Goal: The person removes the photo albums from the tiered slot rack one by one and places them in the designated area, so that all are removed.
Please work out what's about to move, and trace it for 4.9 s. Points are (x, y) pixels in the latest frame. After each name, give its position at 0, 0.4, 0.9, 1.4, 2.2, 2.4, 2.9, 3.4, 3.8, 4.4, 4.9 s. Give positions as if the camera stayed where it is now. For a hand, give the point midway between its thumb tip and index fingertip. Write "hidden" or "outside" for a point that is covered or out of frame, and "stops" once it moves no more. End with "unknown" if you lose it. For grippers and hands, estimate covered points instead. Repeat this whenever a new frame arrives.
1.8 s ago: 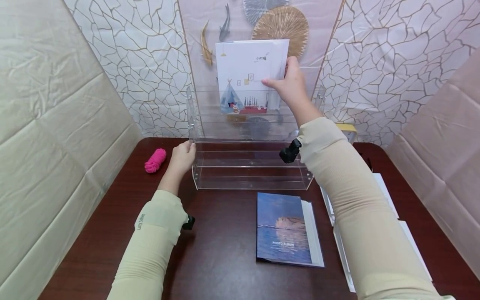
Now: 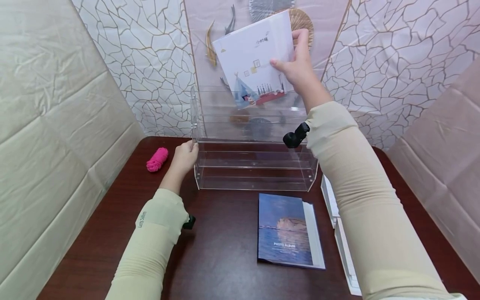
white photo album with teepee illustration: (256, 62) (261, 57) (268, 49) (278, 29) (262, 53) (257, 77) (248, 123) (242, 161) (237, 183) (228, 202) (222, 212)
right hand: (283, 50) (289, 45) (299, 36) (314, 19) (304, 54) (297, 76) (281, 117) (272, 153) (266, 171) (253, 188) (251, 197)

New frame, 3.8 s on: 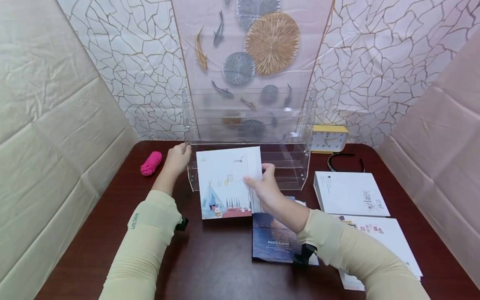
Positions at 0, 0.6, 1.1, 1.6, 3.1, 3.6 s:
white photo album with teepee illustration: (229, 183) (221, 202) (215, 212) (213, 222) stops
right hand: (257, 171) (246, 188) (244, 197) (246, 207) (233, 206) (240, 209)

